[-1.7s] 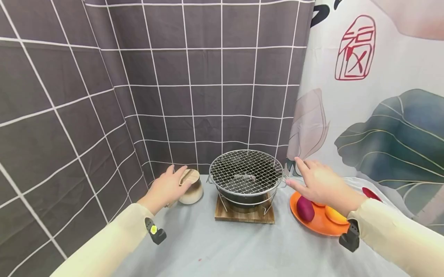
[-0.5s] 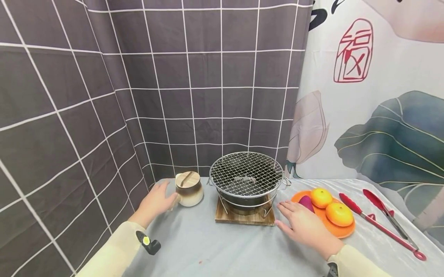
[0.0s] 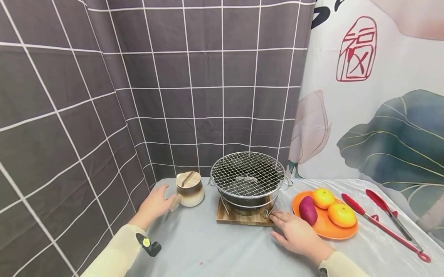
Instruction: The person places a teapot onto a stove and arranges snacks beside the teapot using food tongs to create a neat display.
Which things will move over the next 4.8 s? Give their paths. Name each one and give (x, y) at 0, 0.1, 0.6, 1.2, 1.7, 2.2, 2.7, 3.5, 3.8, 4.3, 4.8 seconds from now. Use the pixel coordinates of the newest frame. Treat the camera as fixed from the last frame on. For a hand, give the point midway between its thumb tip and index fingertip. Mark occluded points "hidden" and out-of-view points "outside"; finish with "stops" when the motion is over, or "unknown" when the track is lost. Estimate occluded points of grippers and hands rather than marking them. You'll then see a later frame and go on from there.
left hand: (173, 191) (173, 191) (176, 193) (179, 198) (180, 201) (181, 201) (181, 201) (181, 200) (181, 200) (180, 199) (177, 192)

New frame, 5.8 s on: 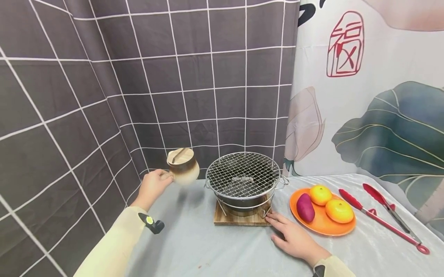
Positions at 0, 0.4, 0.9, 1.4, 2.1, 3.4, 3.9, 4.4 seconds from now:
cream and brown ceramic teapot: (183, 166) (184, 159) (189, 151) (196, 147) (209, 145) (224, 149) stops
left hand: (172, 176) (173, 169) (177, 161) (183, 156) (197, 154) (213, 158) stops

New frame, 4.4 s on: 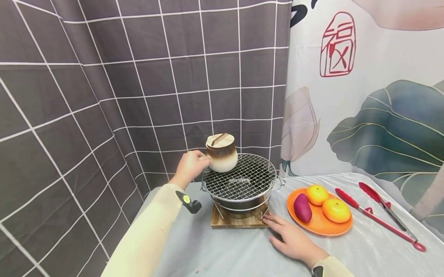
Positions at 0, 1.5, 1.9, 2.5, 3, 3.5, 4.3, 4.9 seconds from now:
left hand: (210, 161) (210, 161) (211, 161) (205, 158) (192, 161) (191, 183) (218, 218) (226, 228)

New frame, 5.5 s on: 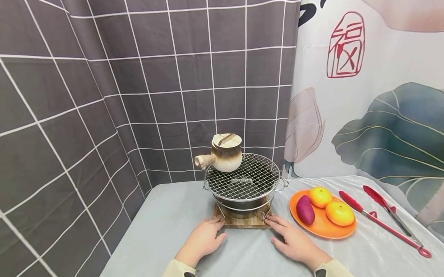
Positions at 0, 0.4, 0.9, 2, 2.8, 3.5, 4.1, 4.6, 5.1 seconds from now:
red-tipped food tongs: (382, 219) (382, 219) (382, 219) (382, 219) (382, 219) (379, 219) (381, 216) (382, 212) (388, 210)
right hand: (272, 230) (272, 231) (290, 215) (387, 199) (395, 222) (397, 228) (394, 220) (395, 212) (401, 211)

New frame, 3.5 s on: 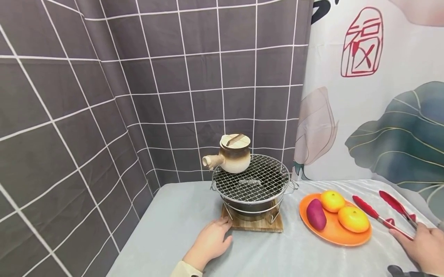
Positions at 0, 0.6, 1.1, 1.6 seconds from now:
red-tipped food tongs: (398, 228) (399, 224) (400, 220) (407, 218)
right hand: (417, 238) (414, 229) (415, 220) (421, 219)

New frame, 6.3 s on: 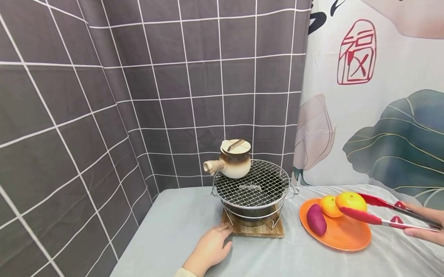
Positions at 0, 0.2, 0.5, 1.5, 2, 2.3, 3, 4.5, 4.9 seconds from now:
red-tipped food tongs: hidden (387, 210) (377, 202) (341, 173) (321, 167) (310, 165) (290, 167) stops
orange: hidden (343, 196) (335, 189) (305, 164) (289, 160) (280, 159) (262, 161) stops

